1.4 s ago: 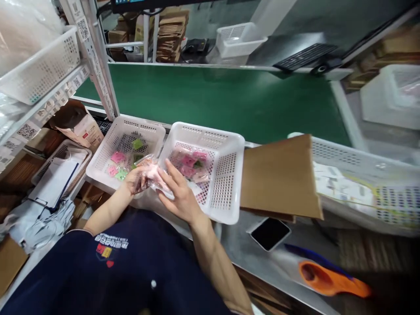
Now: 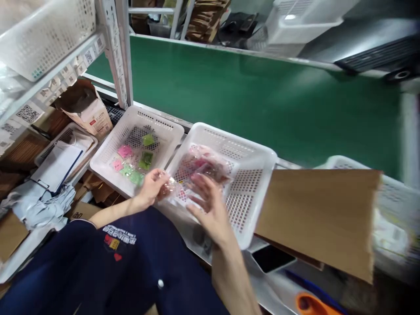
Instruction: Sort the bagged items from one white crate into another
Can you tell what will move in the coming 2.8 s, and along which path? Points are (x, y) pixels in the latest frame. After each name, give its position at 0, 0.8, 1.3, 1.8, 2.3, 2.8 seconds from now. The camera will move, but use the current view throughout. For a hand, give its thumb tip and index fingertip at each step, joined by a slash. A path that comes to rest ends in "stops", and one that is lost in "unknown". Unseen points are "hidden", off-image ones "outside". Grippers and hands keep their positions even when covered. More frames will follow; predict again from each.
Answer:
bag of orange-brown pieces: (169, 187) (221, 186) stops
bunch of green-piece bags: (146, 161) (147, 159) (189, 137) (225, 197) stops
bunch of bright pink-piece bags: (122, 157) (122, 157) (122, 157) (127, 154) (207, 191) (207, 191)
bag of mint green pieces: (132, 174) (132, 174) (132, 174) (132, 174) (136, 174) (180, 155)
left hand: (171, 176)/(165, 178) (152, 162)/(149, 153) (175, 144)/(171, 127) (135, 148)/(134, 146) (129, 172)/(135, 165) (166, 162)/(169, 142)
right hand: (182, 196)/(200, 173) (219, 204)/(241, 195) unknown

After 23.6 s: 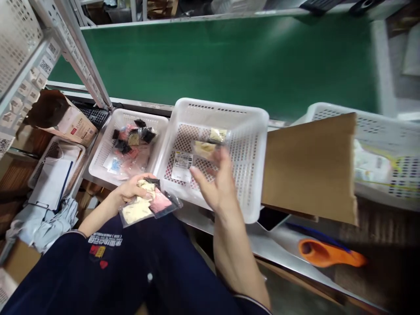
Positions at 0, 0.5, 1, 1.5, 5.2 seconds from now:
bag of cream pieces: (205, 151) (189, 168) (189, 168) hidden hidden
bag of black pieces: (169, 207) (170, 206) (188, 142) stops
bag of salmon pink pieces: (159, 202) (162, 207) (165, 193) hidden hidden
bag of cream pieces: (136, 211) (135, 210) (140, 205) (187, 177) (216, 164)
bag of cream pieces: (147, 186) (149, 190) (149, 180) (137, 205) hidden
left hand: (151, 199)/(155, 182) (154, 205)/(164, 181) (156, 192)/(156, 174) (156, 190)/(153, 181) unknown
right hand: (185, 170)/(203, 149) (166, 189)/(164, 193) (157, 199)/(159, 177) (194, 181)/(192, 171) (218, 177)/(248, 165)

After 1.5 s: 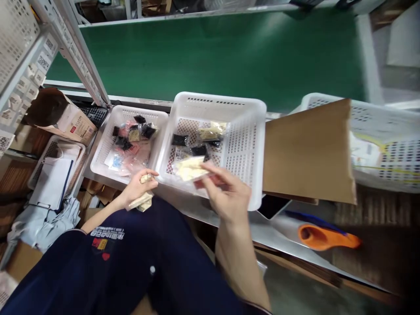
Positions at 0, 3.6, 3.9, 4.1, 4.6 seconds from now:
bag of cream pieces: (190, 169) (220, 155) stops
bag of salmon pink pieces: hidden hidden hidden (128, 143) (160, 151)
bag of black pieces: hidden (148, 128) (146, 130) (125, 124) (134, 143)
right hand: (198, 172)/(195, 163) (222, 168)/(249, 155) (217, 169)/(237, 158) (207, 166)/(217, 154) (161, 153)/(168, 140)

